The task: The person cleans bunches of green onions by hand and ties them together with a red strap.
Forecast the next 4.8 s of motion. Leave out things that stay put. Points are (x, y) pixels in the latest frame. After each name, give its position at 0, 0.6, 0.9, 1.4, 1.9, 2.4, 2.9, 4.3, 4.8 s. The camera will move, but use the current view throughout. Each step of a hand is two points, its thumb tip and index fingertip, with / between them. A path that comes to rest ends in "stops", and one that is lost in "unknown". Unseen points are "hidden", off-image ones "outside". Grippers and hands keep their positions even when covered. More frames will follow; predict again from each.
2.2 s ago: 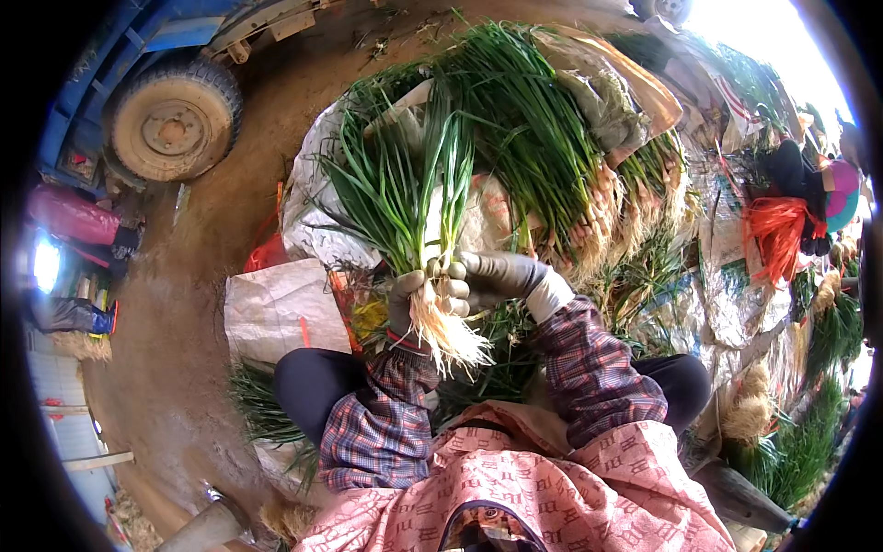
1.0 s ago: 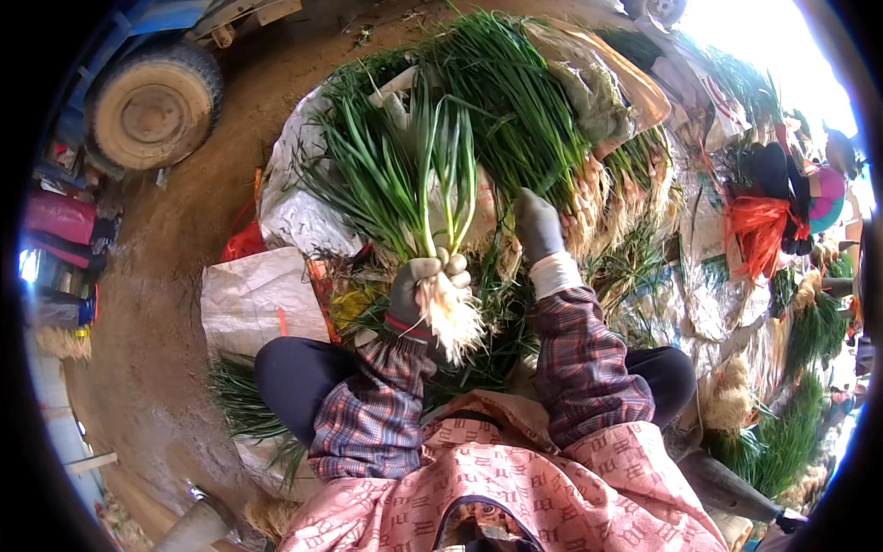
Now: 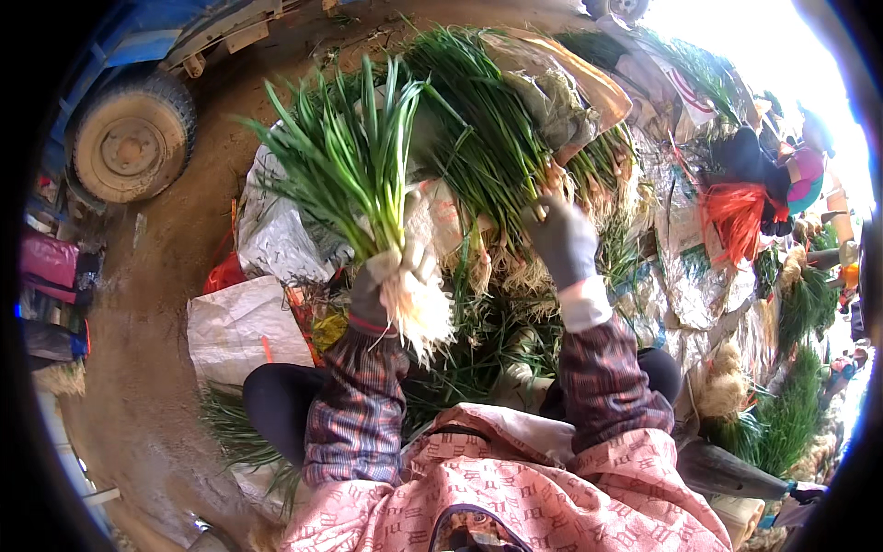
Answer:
bunch of green onions: (373, 214) (396, 226) (382, 226) (394, 201) (373, 204) (383, 229) (389, 226) (361, 217) (285, 203)
left hand: (383, 259)/(420, 207) (412, 260)/(430, 250) (392, 268)/(414, 255) (404, 252)/(435, 235) (393, 250)/(418, 229) (403, 266)/(426, 252) (418, 276)/(428, 268) (373, 273)/(401, 247) (307, 276)/(327, 222)
right hand: (519, 225)/(532, 217) (463, 251)/(470, 253) (444, 239)/(422, 235) (494, 254)/(497, 236) (516, 192)/(523, 200) (466, 223)/(465, 247) (438, 235)/(441, 233) (498, 183)/(507, 182) (489, 184)/(499, 172)

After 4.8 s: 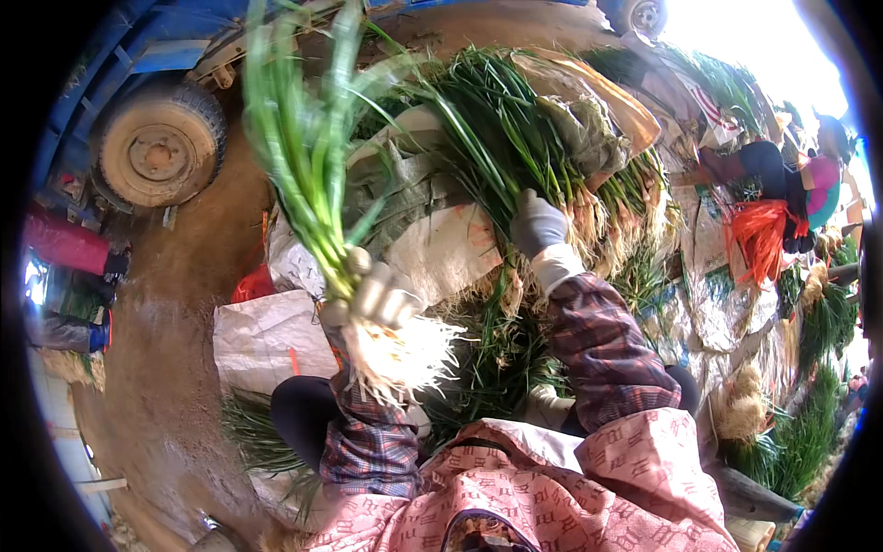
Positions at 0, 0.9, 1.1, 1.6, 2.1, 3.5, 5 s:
bunch of green onions: (324, 235) (419, 257) (421, 265) (418, 244) (413, 259) (414, 248) (421, 264)
left hand: (346, 306)/(367, 255) (454, 307)/(468, 305) (452, 320)/(467, 314) (459, 295)/(474, 279) (430, 305)/(453, 296) (430, 290)/(456, 272) (439, 304)/(462, 296)
right hand: (519, 213)/(529, 202) (466, 271)/(469, 285) (485, 257)/(475, 275) (501, 234)/(516, 236) (485, 241)/(492, 251) (526, 231)/(541, 238) (458, 252)/(469, 249)

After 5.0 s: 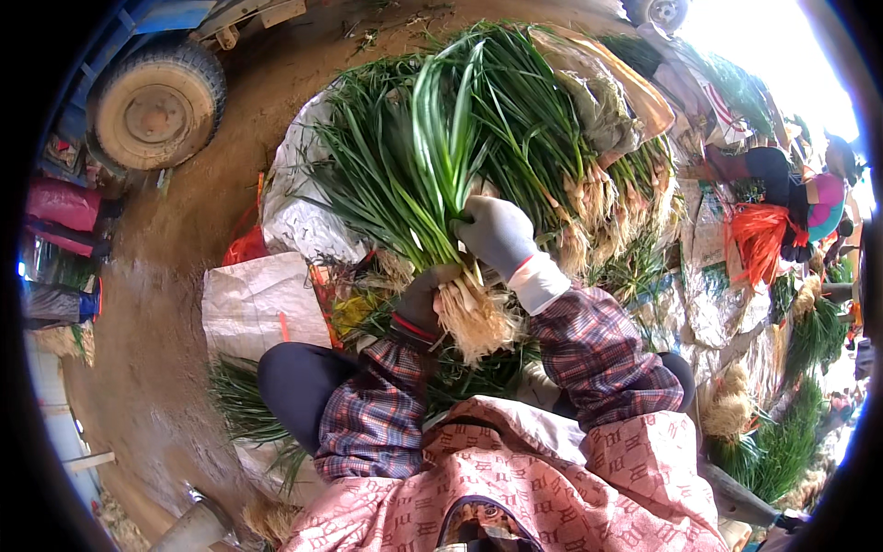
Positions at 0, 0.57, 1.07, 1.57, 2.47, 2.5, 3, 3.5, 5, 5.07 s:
left hand: (441, 270)/(465, 263) (423, 278)/(453, 267) (446, 269)/(467, 250) (442, 270)/(464, 260) (448, 269)/(474, 255) (448, 269)/(474, 256) (458, 285)/(477, 279) (448, 294)/(472, 277) (442, 271)/(472, 260) (439, 274)/(470, 263)
right hand: (464, 217)/(475, 216) (460, 223)/(461, 213) (519, 211)/(539, 201) (476, 241)/(474, 245) (518, 294)/(527, 289) (523, 283)/(533, 279) (490, 270)/(496, 281) (521, 233)/(515, 231) (476, 212)/(475, 226) (473, 211)/(468, 222)

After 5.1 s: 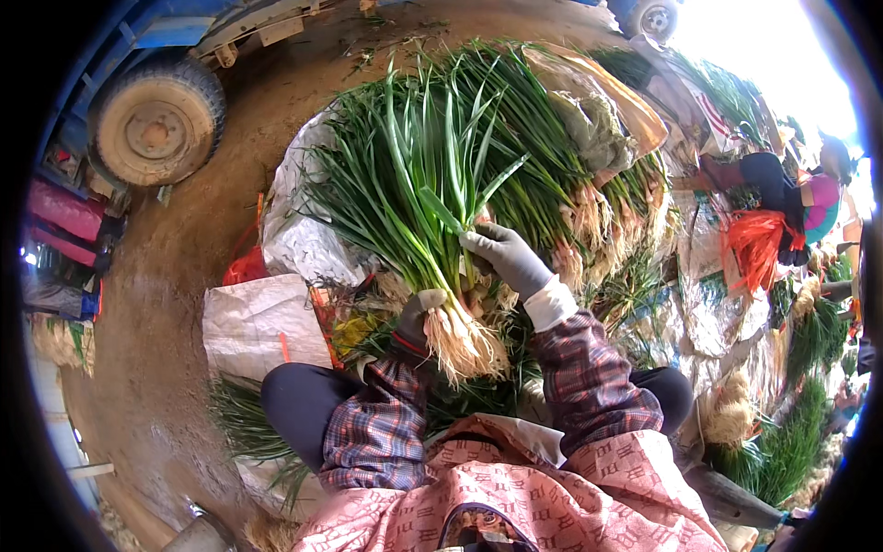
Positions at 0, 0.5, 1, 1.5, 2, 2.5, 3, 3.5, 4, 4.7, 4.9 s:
bunch of green onions: (425, 246) (432, 249) (427, 259) (416, 247) (422, 240) (384, 238) (385, 242) (393, 266) stops
single green onion: hidden hidden hidden hidden hidden hidden (519, 163) (453, 234) (439, 230) stops
left hand: (436, 297)/(467, 285) (448, 303)/(478, 304) (425, 312)/(453, 302) (417, 302)/(450, 284) (433, 284)/(461, 258) (381, 284)/(417, 237) (398, 281)/(429, 250) (413, 303)/(438, 293) (409, 308)/(436, 292) (404, 299)/(429, 293) (408, 301)/(434, 305)
right hand: (468, 235)/(464, 245) (506, 281)/(516, 277) (531, 215)/(528, 227) (509, 234)/(511, 235) (512, 250)/(502, 223) (544, 254)/(539, 242) (522, 185)/(534, 199) (464, 260)/(455, 272) (452, 239)/(449, 247) (438, 249)/(455, 247) (439, 254)/(442, 258)

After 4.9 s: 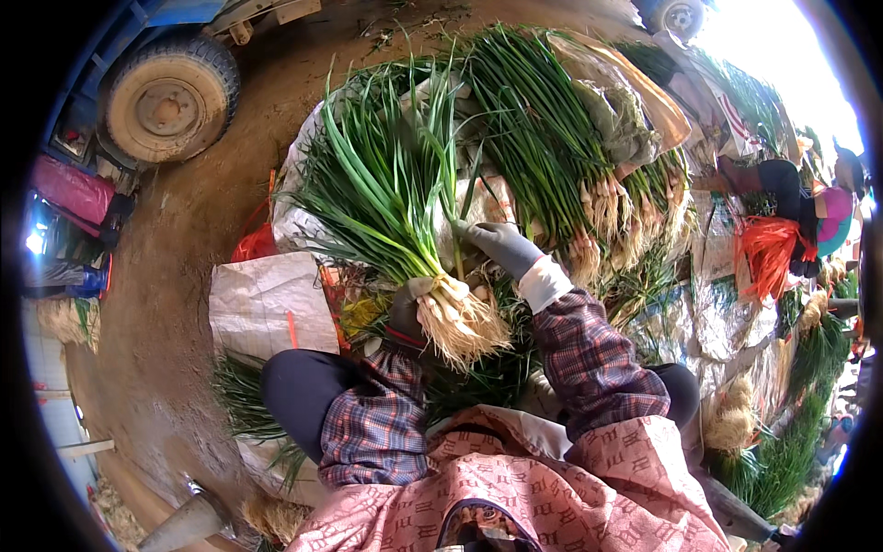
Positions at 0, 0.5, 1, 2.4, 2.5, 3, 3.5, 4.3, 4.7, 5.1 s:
bunch of green onions: (410, 246) (419, 246) (441, 234) (437, 233) (438, 237) (429, 237) (433, 238) (431, 238) (428, 241) (437, 241)
left hand: (422, 284)/(448, 289) (425, 287)/(464, 276) (465, 283)/(484, 254) (440, 275)/(486, 252) (444, 274)/(476, 254) (427, 275)/(467, 247) (423, 275)/(452, 269) (417, 278)/(460, 252) (416, 281)/(453, 262) (419, 274)/(472, 261)
right hand: (456, 237)/(459, 242) (496, 289)/(495, 280) (542, 234)/(547, 200) (498, 250)/(487, 236) (510, 213)/(496, 205) (478, 236)/(495, 251) (487, 258)/(496, 259) (497, 210)/(489, 223) (512, 214)/(512, 213) (483, 246)/(468, 240)

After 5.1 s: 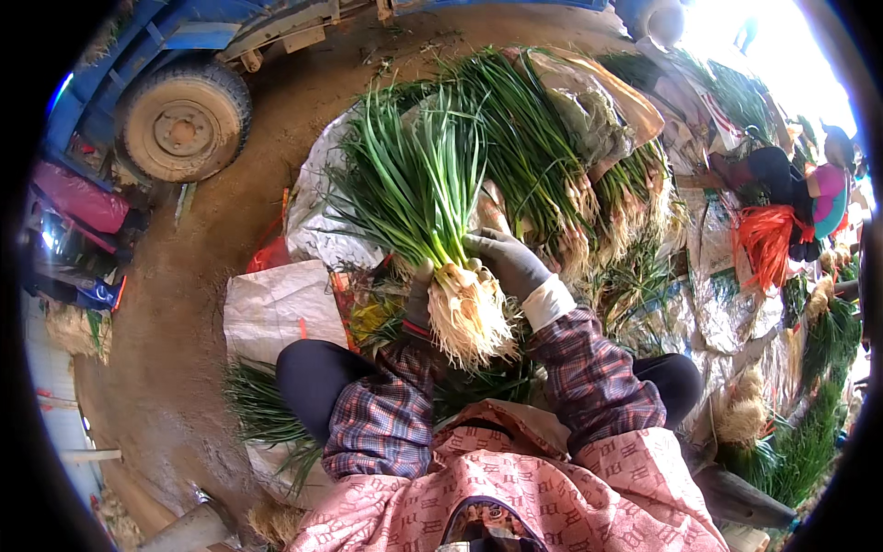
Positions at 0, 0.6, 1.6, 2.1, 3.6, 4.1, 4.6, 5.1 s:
bunch of green onions: (435, 235) (463, 231) (173, 385) (319, 420) (273, 398) stops
single green onion: hidden hidden hidden hidden (473, 246) (477, 217) (479, 238) (406, 154)
left hand: (419, 260)/(465, 250) (465, 199)/(494, 200) (198, 363)/(203, 331) (351, 417)/(353, 410) (482, 274)/(501, 269) (412, 278)/(413, 286) (437, 284)/(459, 313) (404, 200)/(429, 208)
right hand: (475, 237)/(462, 235) (554, 254)/(528, 247) (368, 251)/(367, 255) (442, 263)/(445, 262) (533, 234)/(513, 240) (477, 221)/(458, 232) (456, 295)/(450, 294) (538, 216)/(559, 223)

